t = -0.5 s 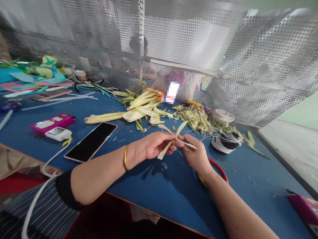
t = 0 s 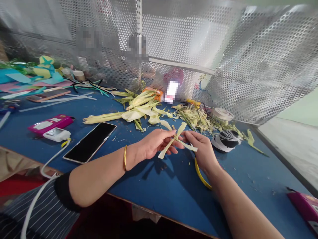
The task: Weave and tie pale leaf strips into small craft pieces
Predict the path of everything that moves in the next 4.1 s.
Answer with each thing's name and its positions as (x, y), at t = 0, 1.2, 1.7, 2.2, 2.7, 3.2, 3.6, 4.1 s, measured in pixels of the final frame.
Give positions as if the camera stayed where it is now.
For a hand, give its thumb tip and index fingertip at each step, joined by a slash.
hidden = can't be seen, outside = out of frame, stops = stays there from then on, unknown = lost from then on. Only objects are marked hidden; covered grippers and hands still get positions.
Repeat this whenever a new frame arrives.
pale woven leaf-strip cross: (176, 138) (175, 145) (178, 143) (182, 128) (177, 131) (175, 136) stops
left hand: (176, 131)/(182, 140) (177, 157)/(181, 162) (183, 143)/(183, 148) (187, 129)/(186, 129) (182, 133)/(183, 132) (180, 136)/(180, 139) stops
right hand: (184, 133)/(180, 136) (179, 141)/(177, 147) (186, 134)/(182, 132) (175, 140)/(176, 151) (178, 144)/(179, 153) (182, 145)/(180, 149) (184, 144)/(184, 151) (187, 142)/(187, 151)

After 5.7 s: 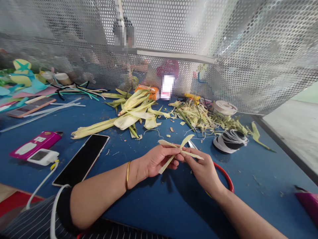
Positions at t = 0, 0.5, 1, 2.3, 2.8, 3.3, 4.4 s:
pale woven leaf-strip cross: (180, 150) (178, 150) (177, 147) (181, 148) (178, 153) (180, 164) (180, 153)
left hand: (182, 150)/(183, 151) (180, 149)/(181, 148) (178, 144)/(182, 146) (169, 129)/(183, 147) (184, 149)/(181, 156) (183, 163)/(179, 175) (184, 155)/(185, 158)
right hand: (181, 152)/(180, 160) (182, 153)/(181, 160) (182, 153)/(178, 151) (190, 148)/(186, 151) (186, 151)/(182, 154) (187, 152)/(189, 158) (178, 166)/(169, 161)

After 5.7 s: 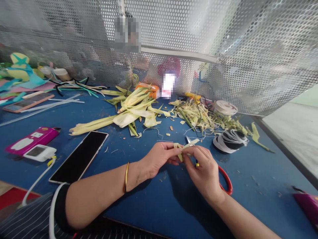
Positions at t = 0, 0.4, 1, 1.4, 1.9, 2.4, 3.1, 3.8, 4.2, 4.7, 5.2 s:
pale woven leaf-strip cross: (179, 149) (178, 149) (177, 149) (176, 149) (176, 148) (181, 154) (177, 145) (180, 149) (179, 150) (180, 151) (183, 163)
left hand: (186, 150)/(187, 153) (183, 150)/(183, 152) (181, 156)/(186, 155) (178, 155)/(181, 154) (180, 152)/(179, 153) (183, 158)/(189, 162) (180, 148)/(177, 147) (181, 151)/(181, 151) (180, 151)/(180, 151) (181, 154)/(181, 154) (186, 168)/(184, 172)
right hand: (186, 153)/(183, 155) (185, 152)/(183, 153) (186, 153)/(180, 154) (187, 155)/(175, 150) (184, 157)/(174, 155) (186, 150)/(188, 158) (182, 149)/(184, 149) (185, 148)/(186, 151) (182, 150)/(183, 155) (183, 148)/(184, 147) (184, 148)/(185, 155)

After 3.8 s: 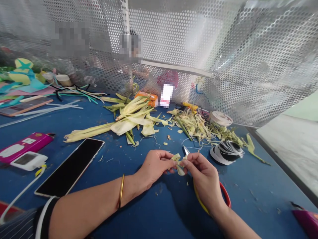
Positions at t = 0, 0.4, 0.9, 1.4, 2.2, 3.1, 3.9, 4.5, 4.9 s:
pale woven leaf-strip cross: (177, 160) (177, 161) (178, 162) (180, 175) (178, 167) (175, 160) (174, 161) (174, 159) (174, 159)
left hand: (178, 162)/(179, 162) (178, 162)/(178, 162) (179, 165)/(179, 165) (184, 181)/(182, 185) (184, 170)/(177, 177) (182, 164)/(178, 168) (181, 160)/(178, 163) (178, 158)/(177, 160) (178, 158)/(177, 160)
right hand: (183, 159)/(184, 162) (180, 161)/(181, 167) (181, 159)/(182, 158) (182, 159)/(183, 166) (181, 157)/(180, 163) (174, 178)/(169, 175) (171, 184)/(165, 192) (182, 161)/(184, 172) (185, 159)/(189, 171)

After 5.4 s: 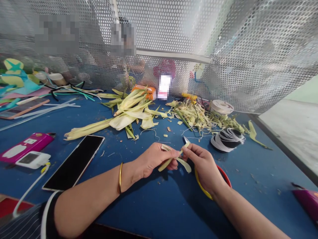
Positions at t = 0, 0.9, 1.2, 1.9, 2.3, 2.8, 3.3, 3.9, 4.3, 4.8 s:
pale woven leaf-strip cross: (177, 156) (180, 165) (176, 170) (183, 172) (182, 159) (177, 149) (177, 150) (175, 149) (176, 150) (179, 161)
left hand: (184, 152)/(179, 159) (190, 166)/(182, 171) (188, 179)/(180, 181) (193, 173)/(187, 179) (189, 158)/(183, 165) (182, 155)/(183, 154) (183, 154)/(180, 152) (182, 151)/(178, 150) (180, 149)/(178, 152) (187, 163)/(184, 168)
right hand: (182, 146)/(185, 157) (188, 145)/(187, 149) (174, 161)/(178, 166) (179, 153)/(184, 160) (186, 152)/(183, 153) (176, 167)/(172, 172) (175, 174)/(169, 179) (178, 157)/(182, 169) (183, 147)/(182, 160) (183, 147)/(183, 155)

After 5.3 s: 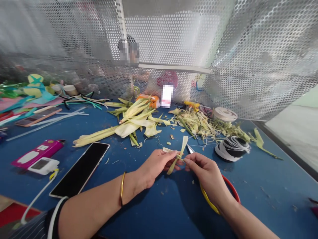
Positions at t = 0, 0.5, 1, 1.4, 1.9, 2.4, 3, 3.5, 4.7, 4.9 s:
pale woven leaf-strip cross: (179, 157) (181, 159) (184, 163) (186, 163) (183, 162) (182, 165) (180, 157) (179, 157) (183, 175) (183, 182)
left hand: (181, 150)/(185, 159) (179, 155)/(178, 156) (183, 164)/(182, 161) (185, 164)/(183, 161) (184, 160)/(184, 161) (185, 164)/(184, 163) (180, 155)/(182, 156) (180, 156)/(180, 155) (189, 174)/(185, 185) (188, 181)/(182, 193)
right hand: (183, 157)/(185, 164) (188, 157)/(188, 163) (183, 163)/(184, 168) (185, 163)/(186, 168) (187, 157)/(187, 160) (186, 159)/(185, 163) (185, 162)/(183, 170) (187, 159)/(185, 167) (183, 163)/(183, 165) (183, 164)/(186, 170)

